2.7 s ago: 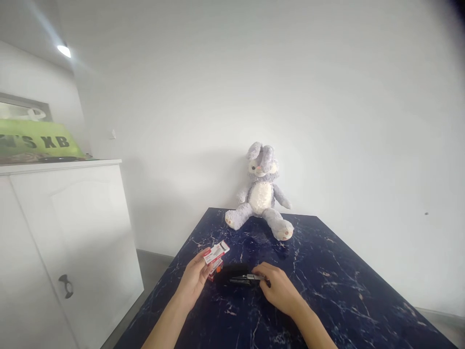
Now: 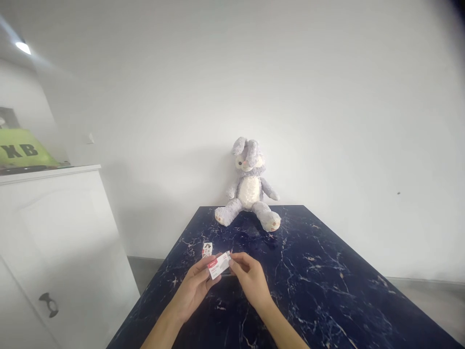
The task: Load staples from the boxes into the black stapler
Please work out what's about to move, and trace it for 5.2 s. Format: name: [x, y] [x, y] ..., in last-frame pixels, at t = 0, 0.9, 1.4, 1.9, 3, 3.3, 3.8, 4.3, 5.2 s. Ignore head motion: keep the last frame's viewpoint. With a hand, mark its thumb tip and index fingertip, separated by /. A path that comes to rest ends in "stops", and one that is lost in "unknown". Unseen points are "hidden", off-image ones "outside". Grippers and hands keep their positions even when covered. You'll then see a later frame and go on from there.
red and white staple box: [219, 266] [220, 264] [221, 264] [221, 266] [218, 269] [219, 269] [217, 268] [215, 270] [203, 264]
left hand: [210, 268]/[213, 258] [210, 261]/[216, 254] [215, 263]/[217, 256] [215, 264]/[219, 257] [220, 268]/[223, 260] [221, 268]/[223, 262] [219, 266]/[221, 257] [219, 267]/[222, 264] [188, 261]/[190, 259]
right hand: [230, 260]/[227, 258] [231, 259]/[230, 259] [233, 257]/[230, 260] [230, 261]/[231, 263] [227, 263]/[223, 265] [229, 261]/[225, 264] [226, 265]/[222, 263] [226, 264]/[222, 267] [250, 265]/[248, 258]

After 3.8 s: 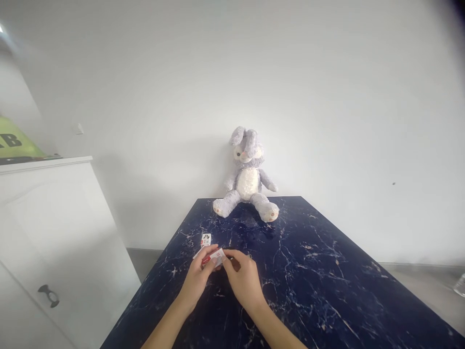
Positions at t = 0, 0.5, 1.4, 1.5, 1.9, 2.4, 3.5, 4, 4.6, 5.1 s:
black stapler with orange button: hidden hidden [222, 260] [222, 260] [220, 259] [220, 259] [219, 262] [220, 259] [249, 295] [266, 296]
red and white staple box: [216, 258] [214, 260] [202, 254] [202, 254] hidden hidden [188, 255] [187, 245] [211, 260] [211, 260]
red and white staple box: hidden hidden [198, 263] [198, 263] [198, 263] [198, 263] [198, 263] [210, 269] [238, 284] [242, 278]
small white box with black picture: [206, 239] [206, 239] [206, 239] [206, 239] [206, 239] [206, 239] [206, 239] [212, 240] [239, 267] [238, 259]
left hand: [218, 256]/[220, 247] [218, 257]/[221, 254] [187, 252]/[189, 250] [191, 251]/[191, 246] [215, 268]/[215, 252] [208, 258]/[211, 248] [191, 254]/[192, 247] [210, 242]/[213, 236] [241, 281]/[246, 260] [223, 266]/[228, 268]
right hand: [225, 255]/[221, 253] [225, 255]/[221, 257] [249, 254]/[247, 248] [248, 255]/[245, 248] [234, 267]/[240, 247] [234, 267]/[238, 246] [235, 267]/[233, 251] [237, 263]/[235, 243] [275, 302]/[262, 278] [285, 315]/[280, 296]

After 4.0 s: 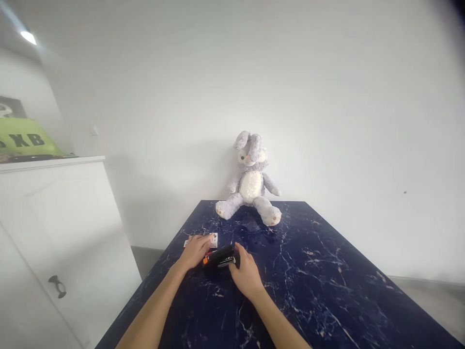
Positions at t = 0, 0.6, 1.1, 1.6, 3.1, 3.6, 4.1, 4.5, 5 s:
black stapler with orange button: [220, 259] [245, 293] [262, 295] [256, 281] [256, 274] [256, 274] [251, 274] [256, 270] [256, 270]
red and white staple box: [188, 243] [211, 258] stops
red and white staple box: hidden hidden [227, 276] [218, 267] [237, 301] [237, 301] [237, 301] [234, 300] [245, 291]
red and white staple box: [208, 265] [233, 277] [236, 265] stops
small white box with black picture: [213, 239] [236, 264] [234, 252] stops
left hand: [211, 242]/[215, 236] [239, 281]/[245, 261] [223, 266]/[228, 268] [216, 277]/[224, 258] [230, 276]/[236, 277] [231, 276]/[240, 273] [231, 278]/[240, 268] [224, 309]/[234, 291] [240, 304]/[241, 286]
right hand: [236, 264]/[235, 244] [272, 304]/[261, 280] [282, 318]/[277, 299] [268, 298]/[267, 286] [272, 285]/[274, 282] [273, 283]/[275, 284] [272, 282]/[274, 283] [282, 267]/[281, 272] [249, 298]/[242, 281]

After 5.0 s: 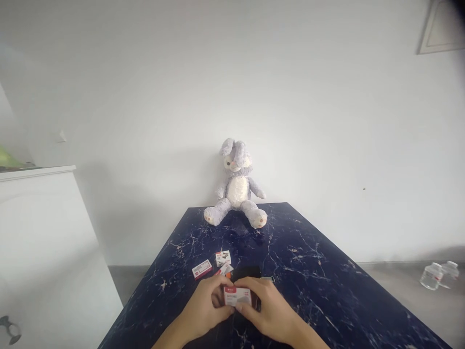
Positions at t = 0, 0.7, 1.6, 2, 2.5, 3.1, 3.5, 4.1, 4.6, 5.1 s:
red and white staple box: [237, 297] [236, 297] [228, 288] [228, 289] [230, 288] [227, 285] [226, 287] [228, 288] stops
left hand: [233, 312]/[233, 293] [229, 299]/[232, 286] [225, 280]/[225, 281] [224, 278]/[224, 280] [228, 285]/[224, 285] [224, 279]/[222, 280] [222, 279]/[221, 281] [225, 279]/[223, 284] stops
right hand: [241, 303]/[234, 287] [239, 300]/[235, 289] [245, 287]/[244, 291] [244, 293]/[239, 297] [247, 285]/[244, 288] [251, 278]/[246, 286] [244, 293]/[238, 293] [247, 290]/[246, 293] [249, 284]/[245, 290] [247, 291]/[248, 294]

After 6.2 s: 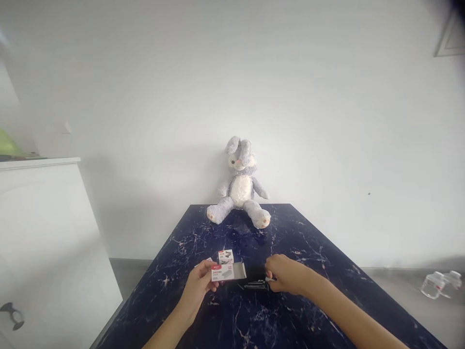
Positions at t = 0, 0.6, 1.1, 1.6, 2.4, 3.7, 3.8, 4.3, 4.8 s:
black stapler with orange button: [254, 276] [254, 276] [254, 276] [254, 276] [254, 276] [254, 276] [254, 276] [254, 276] [270, 284]
red and white staple box: [223, 272] [225, 275] [224, 275] [223, 274] [223, 274] [242, 298] [240, 298] [222, 289] [208, 282]
red and white staple box: [227, 268] [227, 268] [227, 268] [227, 268] [227, 268] [227, 268] [227, 268] [234, 273] [243, 279]
left hand: [219, 267]/[219, 268] [221, 268]/[220, 271] [220, 268]/[220, 270] [219, 267]/[219, 270] [218, 268]/[219, 269] [240, 317]/[244, 280] [234, 307]/[240, 272] [225, 288]/[234, 269] [260, 317]/[265, 286]

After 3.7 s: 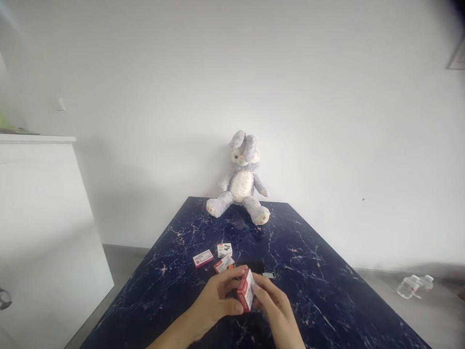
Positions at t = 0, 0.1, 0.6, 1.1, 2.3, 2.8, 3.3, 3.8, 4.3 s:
black stapler with orange button: [251, 268] [251, 268] [251, 268] [269, 278] [313, 248] stops
red and white staple box: [203, 258] [203, 258] [203, 258] [203, 258] [247, 259] [256, 261] [256, 273] [264, 269] [276, 281]
red and white staple box: [246, 290] [243, 290] [223, 281] [208, 273] [244, 287] [262, 290] [270, 292] [265, 299] [258, 284]
red and white staple box: [223, 264] [223, 264] [234, 268] [242, 272] [261, 291] [278, 272] [278, 284] [269, 290] hidden
left hand: [245, 309]/[247, 273] [239, 299]/[242, 265] [224, 279]/[234, 262] [258, 309]/[264, 280] [249, 285]/[247, 254] [257, 301]/[261, 270] [252, 289]/[258, 270] [260, 289]/[266, 274] [259, 290]/[257, 274]
right hand: [255, 283]/[246, 275] [251, 287]/[244, 277] [270, 289]/[268, 271] [268, 279]/[275, 264] [277, 279]/[270, 252] [280, 286]/[269, 258] [291, 303]/[275, 282] [276, 311]/[263, 270] [274, 317]/[255, 270]

